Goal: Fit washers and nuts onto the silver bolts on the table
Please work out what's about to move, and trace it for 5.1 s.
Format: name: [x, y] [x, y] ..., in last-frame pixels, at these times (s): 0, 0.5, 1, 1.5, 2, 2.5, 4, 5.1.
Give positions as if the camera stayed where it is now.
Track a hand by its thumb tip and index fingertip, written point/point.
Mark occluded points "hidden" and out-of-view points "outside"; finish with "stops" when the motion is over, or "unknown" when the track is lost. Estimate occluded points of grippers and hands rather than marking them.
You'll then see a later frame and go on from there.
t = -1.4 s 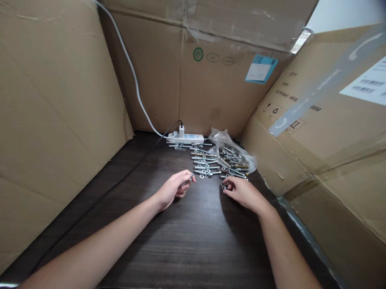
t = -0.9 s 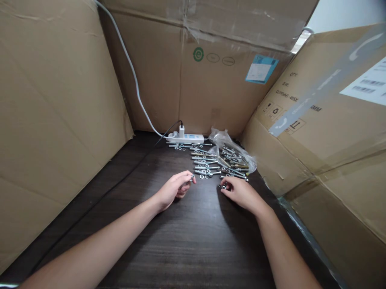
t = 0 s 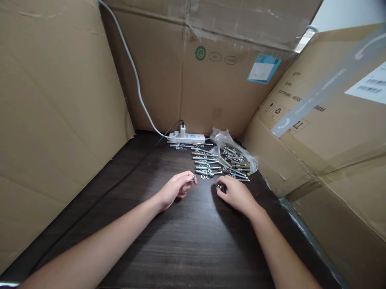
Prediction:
silver bolt: [191, 181] [191, 181] [199, 185] [199, 188] [198, 191] stops
silver hex nut: [219, 186] [218, 188] [205, 185] [205, 188] [203, 190] stops
left hand: [194, 177]/[195, 184] [194, 177]/[195, 184] [199, 185]/[202, 190] [201, 189]/[201, 195] [200, 196]/[207, 194] [202, 191]/[205, 193] [202, 192]/[202, 196] [202, 193]/[202, 197]
right hand: [220, 189]/[217, 187] [218, 191]/[220, 191] [208, 188]/[205, 186] [206, 192]/[202, 189] [207, 191]/[200, 187] [208, 191]/[200, 184] [205, 193]/[206, 197] [206, 193]/[207, 195]

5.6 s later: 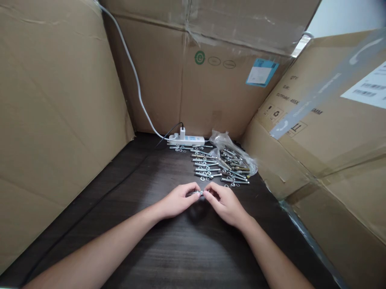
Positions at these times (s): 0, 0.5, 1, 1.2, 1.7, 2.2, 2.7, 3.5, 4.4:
right hand: [205, 195]/[205, 197] [204, 196]/[204, 199] [204, 194]/[208, 204] [203, 195]/[207, 203] [203, 194]/[205, 202] [202, 196]/[204, 201] [202, 196]/[205, 203] [203, 194]/[207, 205] [202, 193]/[207, 206]

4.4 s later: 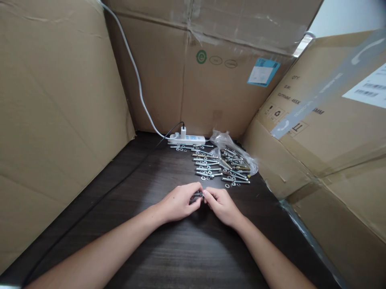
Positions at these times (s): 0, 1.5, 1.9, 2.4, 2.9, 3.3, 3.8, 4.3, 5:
silver bolt: [197, 194] [197, 193] [197, 194] [197, 194] [197, 194] [197, 194] [197, 194] [198, 194] [205, 188]
silver hex nut: [202, 193] [202, 193] [202, 193] [202, 193] [202, 193] [202, 193] [202, 193] [202, 193] [210, 189]
left hand: [200, 200]/[202, 198] [200, 199]/[203, 195] [199, 199]/[202, 197] [200, 199]/[202, 198] [199, 199]/[201, 198] [199, 199]/[201, 198] [200, 198]/[201, 198] [201, 199]/[201, 198] [200, 190]/[199, 195]
right hand: [203, 192]/[208, 205] [203, 195]/[205, 200] [203, 192]/[206, 203] [204, 192]/[206, 203] [202, 194]/[204, 201] [203, 193]/[205, 202] [202, 195]/[204, 200] [202, 193]/[206, 204] [209, 183]/[213, 201]

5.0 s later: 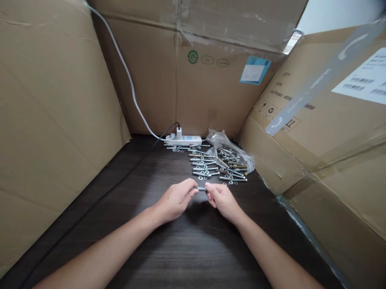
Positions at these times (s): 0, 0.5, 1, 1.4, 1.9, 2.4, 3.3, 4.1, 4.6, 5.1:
silver bolt: [201, 189] [204, 186] [202, 185] [212, 160] [225, 151] hidden hidden hidden hidden hidden
silver bolt: [207, 174] [207, 174] [207, 174] [207, 174] [207, 174] [207, 174] [201, 172] [192, 179] [181, 182] hidden
silver hex nut: [206, 189] [211, 185] [205, 180] [218, 161] hidden hidden hidden hidden hidden hidden
left hand: [197, 191]/[196, 195] [197, 189]/[193, 197] [198, 194]/[197, 199] [195, 190]/[195, 194] [190, 185]/[188, 193] [188, 186]/[189, 190] [194, 177]/[195, 176] [194, 180]/[197, 182] [186, 168]/[188, 173] [190, 172]/[190, 178]
right hand: [205, 183]/[210, 201] [211, 180]/[216, 195] [204, 188]/[202, 186] [221, 166]/[218, 165] [228, 152]/[226, 152] [228, 163]/[223, 163] [214, 172]/[210, 171] [196, 187]/[192, 185] [215, 176]/[209, 175] [204, 180]/[201, 178]

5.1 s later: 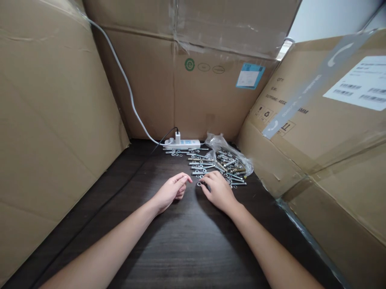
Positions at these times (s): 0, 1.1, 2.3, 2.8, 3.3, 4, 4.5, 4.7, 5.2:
silver bolt: hidden [193, 190] [185, 187] [186, 189] [190, 190] [193, 192] [194, 194] [194, 194] [191, 191]
silver flat washer: [199, 184] [196, 186] [189, 185] [190, 186] hidden hidden hidden hidden hidden
thin spring washer: hidden hidden [204, 183] [204, 184] [201, 182] [197, 188] hidden hidden hidden
left hand: [189, 177]/[190, 183] [195, 192]/[193, 197] [189, 181]/[190, 186] [191, 182]/[191, 189] [193, 187]/[192, 193] [196, 188]/[192, 197] [199, 190]/[192, 200] [197, 189]/[196, 197] [193, 186]/[194, 193]
right hand: [204, 185]/[200, 183] [200, 185]/[197, 186] [205, 184]/[203, 183] [207, 185]/[206, 185] [202, 184]/[202, 185] [201, 187]/[199, 194] [199, 190]/[200, 200] [205, 184]/[205, 194] [210, 183]/[207, 182]

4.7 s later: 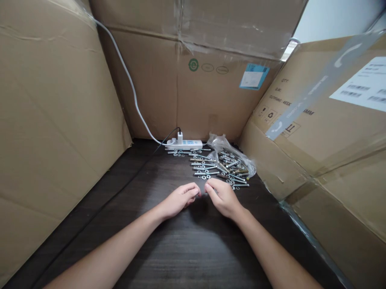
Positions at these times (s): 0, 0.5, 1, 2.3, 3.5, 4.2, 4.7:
silver hex nut: [211, 181] [210, 181] [201, 189] stops
right hand: [208, 185]/[207, 195] [212, 183]/[210, 183] [203, 188]/[197, 187] [204, 189]/[204, 197] [204, 192]/[201, 190] [205, 193]/[199, 190] [202, 194]/[198, 190]

